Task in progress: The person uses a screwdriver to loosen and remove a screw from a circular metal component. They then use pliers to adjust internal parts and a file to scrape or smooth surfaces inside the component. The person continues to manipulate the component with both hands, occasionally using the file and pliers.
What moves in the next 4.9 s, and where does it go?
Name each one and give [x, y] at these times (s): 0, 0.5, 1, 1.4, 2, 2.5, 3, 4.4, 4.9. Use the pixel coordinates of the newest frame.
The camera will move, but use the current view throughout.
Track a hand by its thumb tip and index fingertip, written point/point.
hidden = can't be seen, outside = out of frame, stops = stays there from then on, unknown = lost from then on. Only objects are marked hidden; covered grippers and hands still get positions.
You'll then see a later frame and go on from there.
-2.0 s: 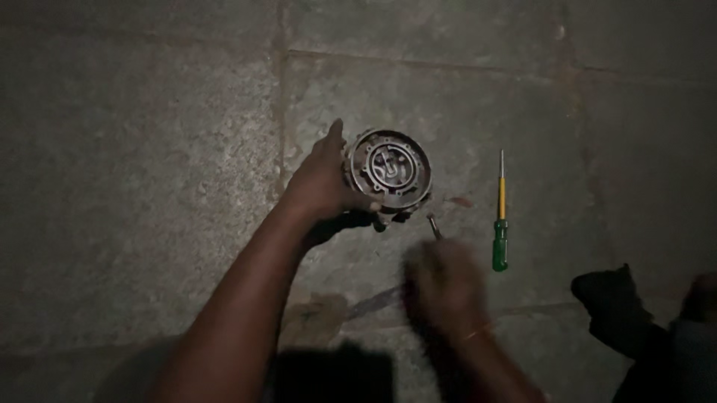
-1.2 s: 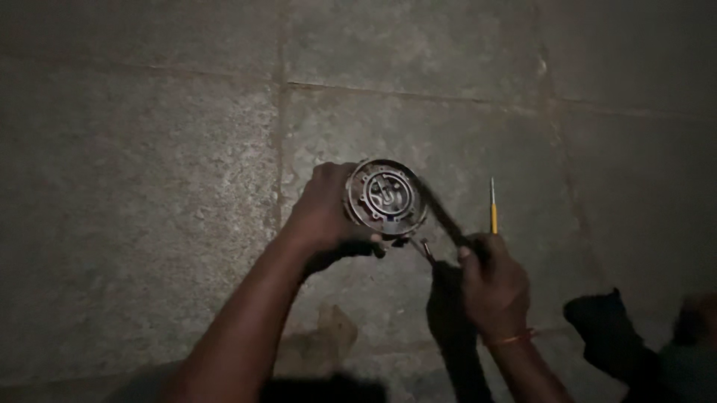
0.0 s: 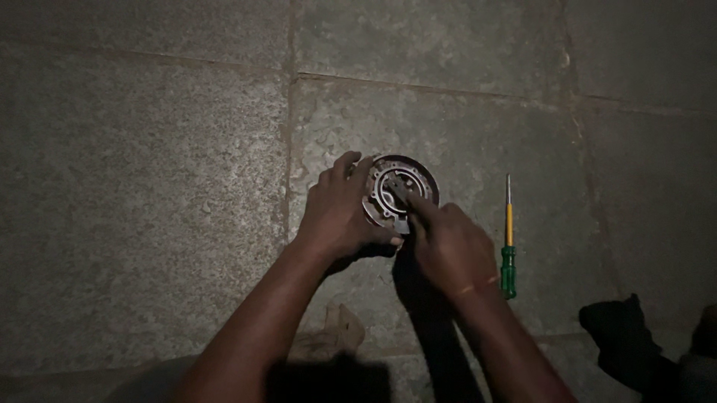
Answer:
circular metal housing: [399, 195] [399, 193] [401, 192] [389, 191] [386, 188] [387, 192] [375, 192] [391, 192] [381, 191]
long flat metal file blade: [444, 246] [440, 244] [443, 263] [447, 200] [428, 214] [443, 215] [431, 204] [458, 213] [453, 198]
left hand: [396, 246]/[367, 158] [392, 239]/[370, 154] [396, 240]/[368, 155] [391, 235]/[345, 140] [386, 232]/[337, 136] [385, 236]/[338, 138] [382, 235]/[337, 139] [392, 244]/[341, 152] [388, 239]/[345, 147]
right hand: [415, 222]/[412, 197] [418, 221]/[408, 195] [410, 226]/[411, 207] [419, 162]/[423, 160] [394, 196]/[394, 181] [399, 182]/[403, 168] [386, 177]/[390, 165] [429, 180]/[428, 162] [394, 171]/[389, 167]

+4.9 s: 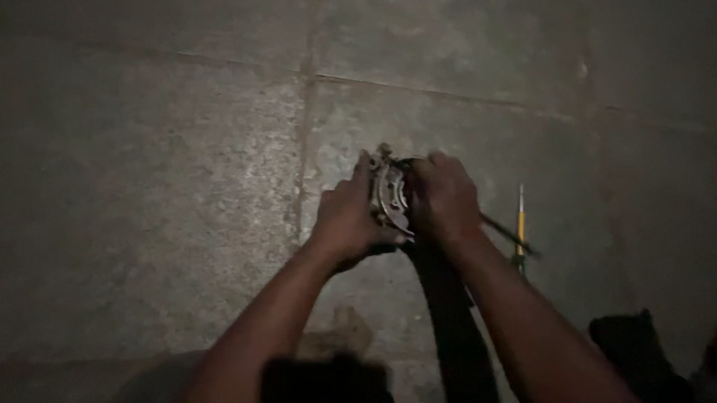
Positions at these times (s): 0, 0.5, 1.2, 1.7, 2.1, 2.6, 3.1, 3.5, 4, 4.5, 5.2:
circular metal housing: [394, 196] [394, 194] [394, 187] [312, 186] [301, 186] [296, 185] [295, 178] [296, 175] [295, 177] [300, 179] [302, 175]
long flat metal file blade: [467, 206] [456, 205] [479, 214] [403, 224] [402, 210] [350, 190] [349, 225] [351, 226] [353, 208] [359, 216] [362, 221]
left hand: [400, 245]/[360, 151] [399, 245]/[361, 149] [371, 221]/[340, 137] [305, 208]/[264, 167] [283, 204]/[270, 159] [303, 245]/[252, 144] [295, 236]/[245, 137] [293, 234]/[253, 140] [295, 234]/[250, 138] [301, 235]/[249, 139] [290, 228]/[255, 139]
right hand: [408, 177]/[404, 173] [399, 191]/[401, 179] [453, 190]/[459, 183] [355, 206]/[361, 193] [358, 178]/[362, 169] [311, 164]/[306, 152] [276, 207]/[276, 193] [279, 210]/[275, 194] [285, 201]/[281, 185] [307, 192]/[305, 169] [292, 194]/[280, 170]

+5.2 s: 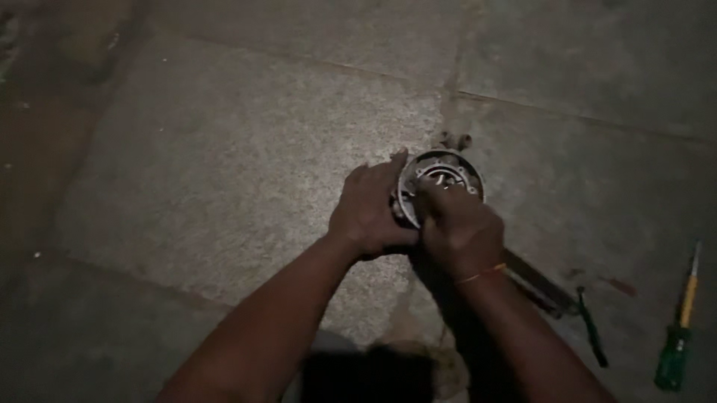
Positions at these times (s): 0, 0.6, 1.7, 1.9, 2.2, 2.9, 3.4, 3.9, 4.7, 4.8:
long flat metal file blade: [496, 246] [499, 248] [490, 248] [498, 256] [502, 252] [506, 271] [504, 260] [502, 285] [487, 241] [481, 240]
left hand: [417, 237]/[399, 148] [415, 240]/[402, 154] [417, 239]/[399, 151] [422, 243]/[400, 150] [420, 235]/[400, 148] [413, 221]/[402, 151] [411, 215]/[400, 148] [427, 233]/[399, 148] [420, 239]/[397, 149] [416, 236]/[396, 148]
right hand: [426, 205]/[420, 180] [422, 201]/[417, 182] [425, 202]/[423, 182] [429, 216]/[427, 193] [419, 205]/[420, 194] [418, 204]/[417, 194] [420, 199]/[417, 186] [419, 226]/[422, 209] [423, 189]/[423, 178] [421, 186]/[424, 179]

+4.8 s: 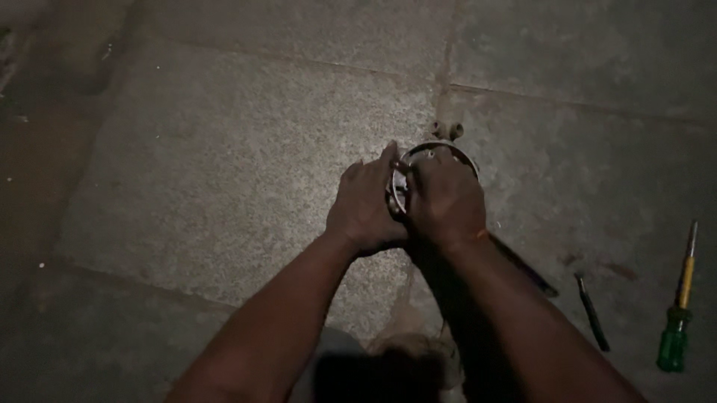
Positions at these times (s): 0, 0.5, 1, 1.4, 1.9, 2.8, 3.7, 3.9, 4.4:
circular metal housing: [431, 179] [433, 177] [435, 175] [430, 177] [414, 181] stops
long flat metal file blade: [476, 228] [481, 240] [476, 230] [483, 236] [480, 236] [525, 206] [491, 206] [483, 200] [488, 185]
left hand: [412, 228]/[388, 143] [415, 224]/[383, 138] [410, 217]/[383, 139] [411, 232]/[374, 141] [228, 387]/[161, 361] [238, 387]/[184, 354] [230, 382]/[187, 346] [235, 375]/[172, 349] [238, 378]/[178, 348]
right hand: [414, 179]/[417, 172] [407, 195]/[407, 180] [404, 193]/[409, 186] [412, 195]/[416, 185] [415, 198]/[423, 184] [470, 158]/[479, 155] [432, 164]/[445, 164] [424, 156]/[437, 157] [433, 152]/[440, 150]

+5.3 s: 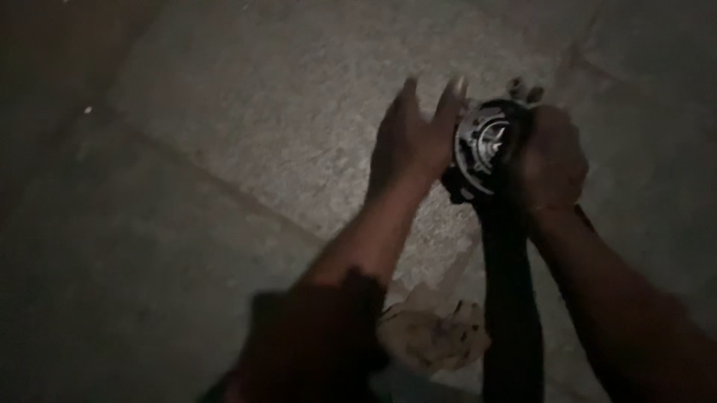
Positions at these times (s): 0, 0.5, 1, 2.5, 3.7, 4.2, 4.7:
long flat metal file blade: [569, 191] [560, 188] [588, 202] [534, 193] [578, 218] [581, 194] [588, 243]
left hand: [463, 91]/[410, 79] [491, 174]/[459, 110] [483, 204]/[451, 85] [469, 155]/[451, 88] [482, 207]/[447, 106] [483, 208]/[460, 129] [499, 146]/[467, 117]
right hand: [510, 124]/[522, 123] [514, 124]/[525, 125] [528, 136]/[539, 125] [476, 126]/[485, 122] [550, 143]/[558, 151] [542, 122]/[552, 119] [551, 185]/[557, 179]

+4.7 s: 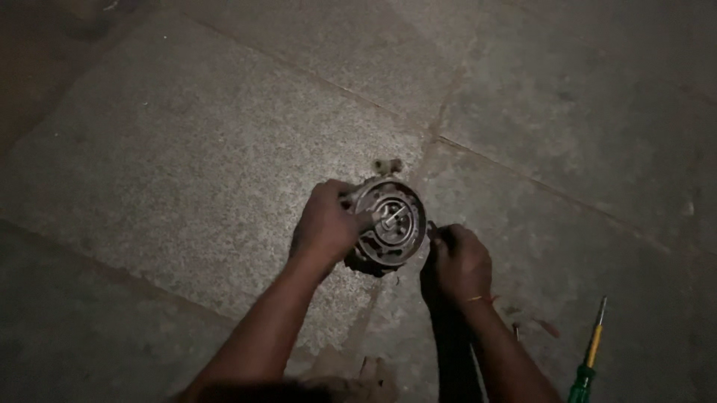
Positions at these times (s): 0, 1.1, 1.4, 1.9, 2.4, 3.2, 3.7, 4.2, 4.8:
circular metal housing: [385, 221] [381, 185] [384, 185] [385, 186] [387, 186] [389, 185] [390, 189] [406, 201] [406, 196]
long flat metal file blade: [473, 288] [475, 276] [479, 261] [472, 274] [476, 273] [479, 273] [489, 260] [499, 289] [498, 287]
left hand: [377, 213]/[352, 190] [381, 214]/[371, 177] [382, 212]/[374, 175] [383, 211]/[374, 177] [384, 213]/[374, 175] [399, 221]/[375, 177] [407, 216]/[376, 155] [402, 226]/[386, 175] [403, 223]/[389, 164]
right hand: [436, 239]/[441, 234] [433, 218]/[443, 219] [412, 187]/[421, 180] [407, 200]/[416, 197] [412, 203]/[417, 195] [415, 209]/[423, 200] [421, 189]/[432, 183] [437, 210]/[450, 204] [419, 222]/[428, 222]

